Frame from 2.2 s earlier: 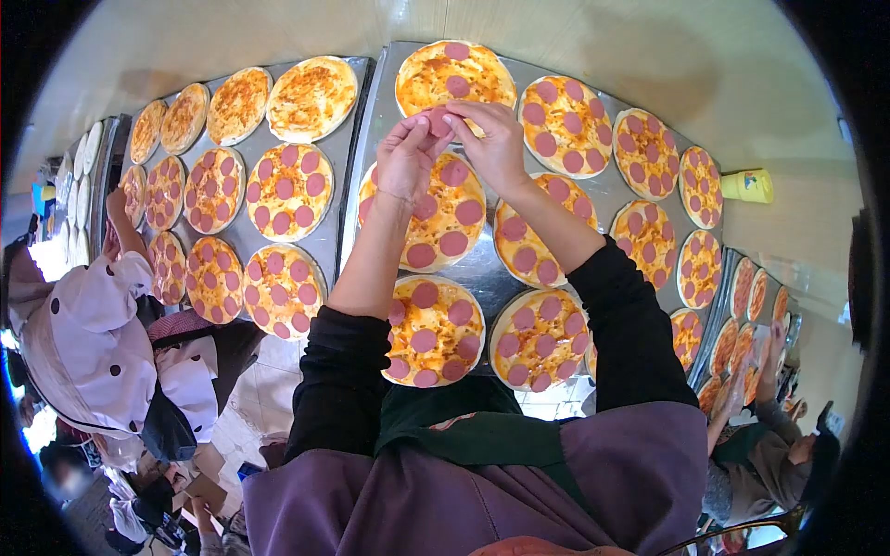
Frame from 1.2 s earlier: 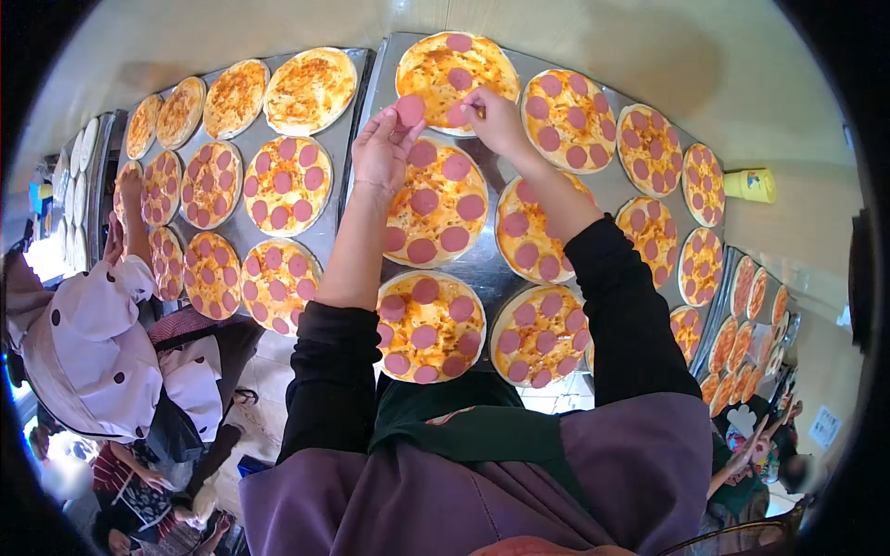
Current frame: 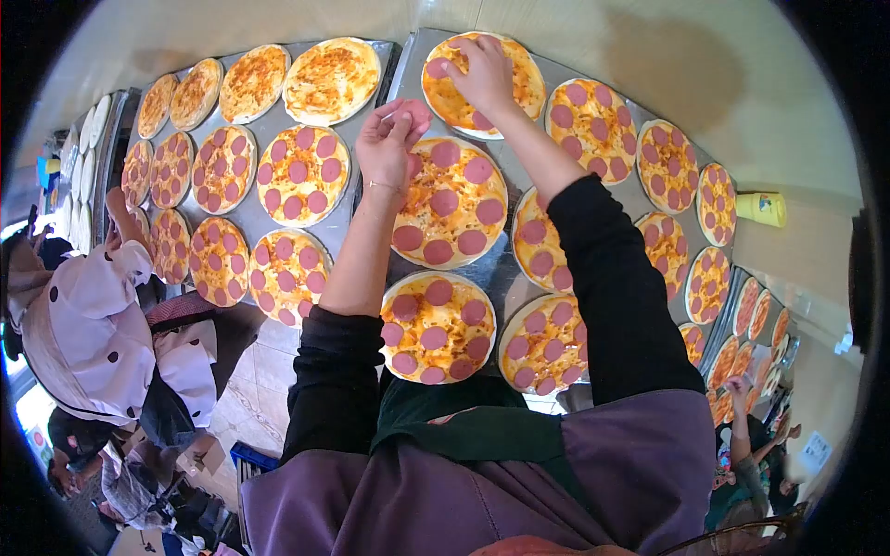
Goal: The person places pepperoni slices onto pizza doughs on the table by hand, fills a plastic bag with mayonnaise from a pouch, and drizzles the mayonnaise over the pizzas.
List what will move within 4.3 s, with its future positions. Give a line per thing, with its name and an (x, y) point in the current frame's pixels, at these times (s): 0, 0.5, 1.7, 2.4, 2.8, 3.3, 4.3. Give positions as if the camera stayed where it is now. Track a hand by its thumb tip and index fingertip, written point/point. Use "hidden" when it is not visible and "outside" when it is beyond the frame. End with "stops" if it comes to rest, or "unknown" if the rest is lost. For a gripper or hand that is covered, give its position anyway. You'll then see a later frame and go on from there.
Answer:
stack of pepperoni slices: (414, 117) (439, 114) (434, 113) (454, 119) hidden hidden hidden
left hand: (408, 114)/(401, 101) (428, 109)/(426, 101) (421, 115)/(423, 107) (440, 120)/(442, 108) (389, 130)/(379, 117) (394, 359)/(389, 346) (348, 390)/(345, 386)
right hand: (452, 55)/(461, 45) (452, 112)/(452, 92) (535, 91)/(540, 88) (464, 116)/(463, 102) (447, 100)/(452, 91) (507, 93)/(499, 71) (357, 383)/(355, 375)

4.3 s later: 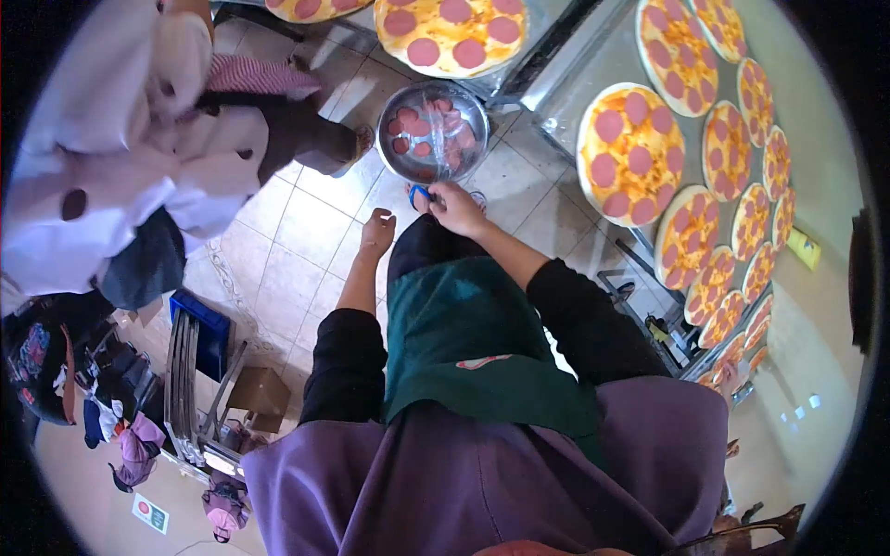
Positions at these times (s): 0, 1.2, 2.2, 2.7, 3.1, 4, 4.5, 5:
stack of pepperoni slices: hidden (401, 146) (540, 89) (664, 27) (698, 1) (710, 11) (730, 2) (748, 25)
pepperoni slice: hidden hidden hidden (757, 80) outside outside stops
left hand: (394, 218)/(388, 214) (387, 162)/(385, 155) (503, 66)/(538, 60) (664, 21)/(665, 21) (702, 6)/outside (715, 19)/(708, 8) (731, 3)/outside (746, 24)/(743, 19)
right hand: (432, 204)/(431, 192) (406, 138)/(409, 133) (573, 108)/(589, 86) (765, 84)/(765, 80) (741, 0)/outside (737, 8)/outside (744, 9)/outside (758, 34)/(759, 23)

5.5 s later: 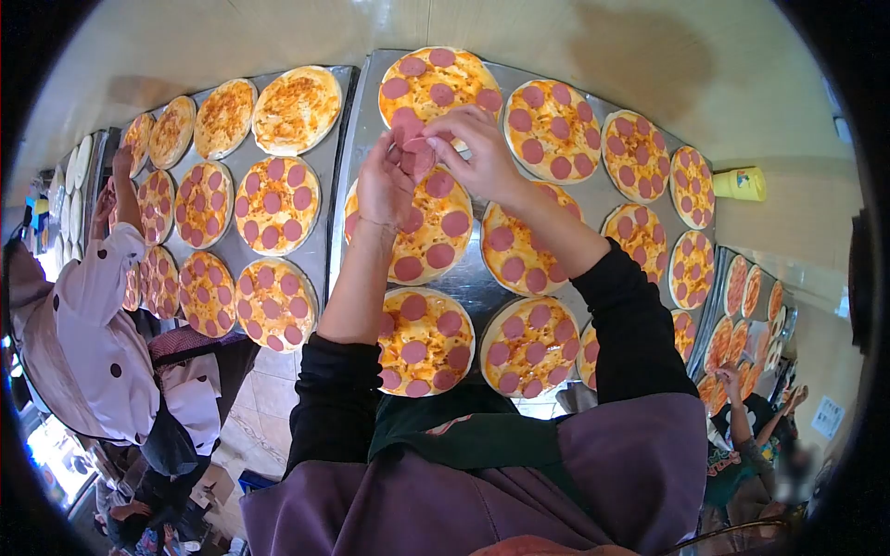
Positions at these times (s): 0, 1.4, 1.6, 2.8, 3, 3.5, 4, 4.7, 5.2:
stack of pepperoni slices: (410, 139) (433, 163) (418, 170) (373, 218) (416, 310) (429, 457) (400, 467) (362, 469) (338, 463)
left hand: (384, 137)/(404, 125) (431, 157)/(424, 144) (410, 160)/(411, 153) (368, 227)/(363, 204) (412, 299)/(408, 280) (429, 446)/(430, 433) (398, 459)/(398, 451) (362, 472)/(355, 462) (342, 459)/(335, 449)
right hand: (434, 145)/(431, 136) (448, 158)/(447, 146) (464, 147)/(466, 141) (440, 188)/(425, 168) (437, 298)/(432, 274) (443, 462)/(445, 454) (412, 474)/(409, 468) (368, 474)/(362, 469) (345, 465)/(341, 460)

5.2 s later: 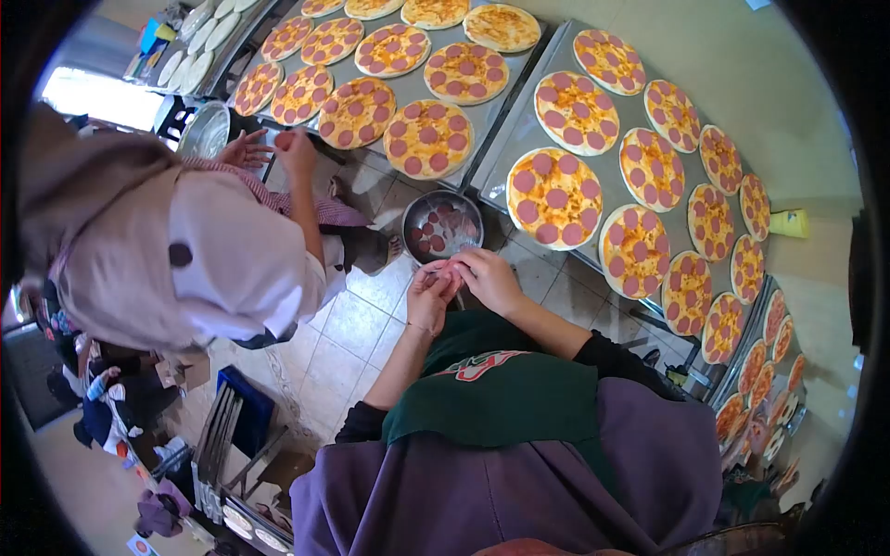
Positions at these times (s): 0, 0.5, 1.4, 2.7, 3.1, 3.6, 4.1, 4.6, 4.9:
stack of pepperoni slices: (444, 272) (399, 154) (453, 31) (471, 18) (473, 16) (452, 21) hidden hidden hidden
pepperoni slice: hidden (418, 111) (502, 26) (499, 20) (499, 20) (499, 20) hidden hidden hidden
left hand: (445, 277)/(443, 263) (395, 155)/(394, 145) (451, 29)/(451, 25) (464, 15)/(470, 13) (457, 12)/(470, 12) (443, 18)/(448, 16) (446, 18)/(448, 15) (408, 73)/(405, 66) (355, 153)/(348, 146)
right hand: (460, 268)/(458, 260) (428, 106)/(432, 103) (503, 19)/(504, 14) (489, 2)/outside (479, 10)/(482, 9) (498, 32)/(504, 29) (468, 16)/(471, 16) (482, 7)/(482, 2) (488, 4)/outside

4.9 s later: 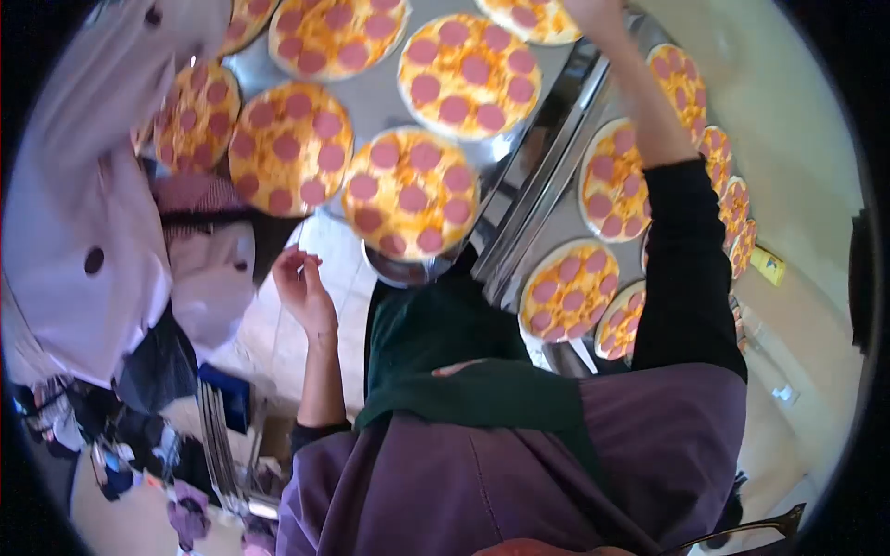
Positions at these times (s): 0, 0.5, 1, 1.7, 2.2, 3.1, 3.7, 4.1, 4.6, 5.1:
stack of pepperoni slices: hidden hidden hidden hidden (388, 236) (384, 264) (374, 305) (459, 220) (472, 107) (497, 40)
left hand: (310, 259)/(296, 247) (330, 291)/(329, 277) (338, 275)/(333, 272) (366, 261)/(362, 253) (363, 264)/(362, 257) (376, 272)/(376, 258) (362, 297)/(367, 287) (442, 218)/(448, 202) (475, 108)/(473, 91) (503, 42)/(498, 27)
right hand: outside (412, 334)/(403, 315) (393, 267)/(397, 253) (402, 245)/(410, 238) (387, 245)/(385, 229) (377, 268)/(387, 259) (394, 315)/(397, 292) (505, 222)/(495, 208) (583, 30)/(584, 29) (578, 17)/(588, 10)

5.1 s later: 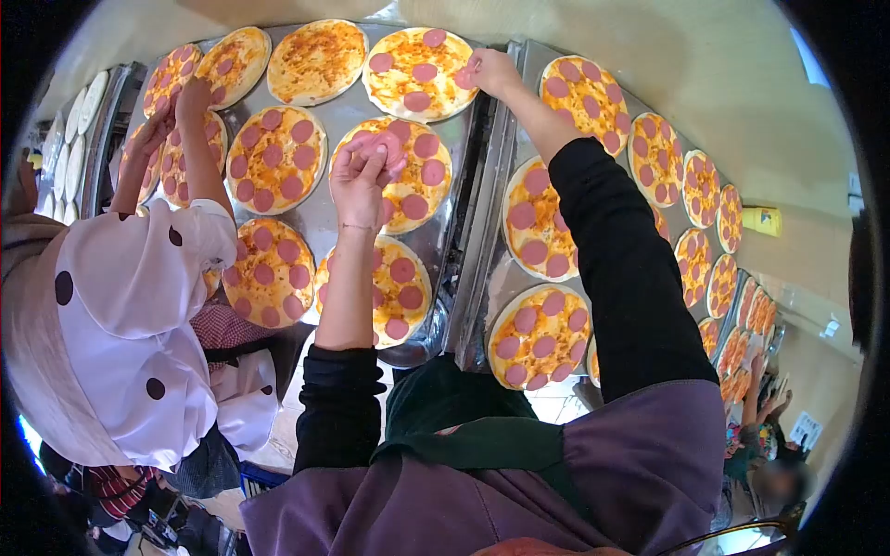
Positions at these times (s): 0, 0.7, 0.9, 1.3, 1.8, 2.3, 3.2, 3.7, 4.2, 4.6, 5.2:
stack of pepperoni slices: (375, 149) (397, 114) (375, 121) (356, 131) (372, 124) (364, 140) (366, 132) (348, 116) (349, 140) (355, 110) hidden
pepperoni slice: hidden hidden hidden hidden hidden hidden hidden (373, 85) (398, 39) stops
left hand: (379, 149)/(373, 136) (377, 110)/(391, 104) (369, 118)/(373, 110) (359, 131)/(351, 120) (367, 123)/(366, 114) (366, 139)/(359, 126) (349, 127)/(359, 119) (325, 117)/(345, 108) (341, 148)/(349, 131) (347, 123)/(354, 105) (359, 209)/(356, 185)
right hand: (461, 79)/(470, 67) (407, 101)/(402, 91) (401, 78)/(403, 76) (390, 81)/(394, 75) (382, 106)/(378, 94) (451, 93)/(451, 87) (383, 104)/(379, 93) (373, 84)/(372, 79) (408, 30)/(410, 22) (371, 86)/(366, 82) (457, 48)/(462, 44)

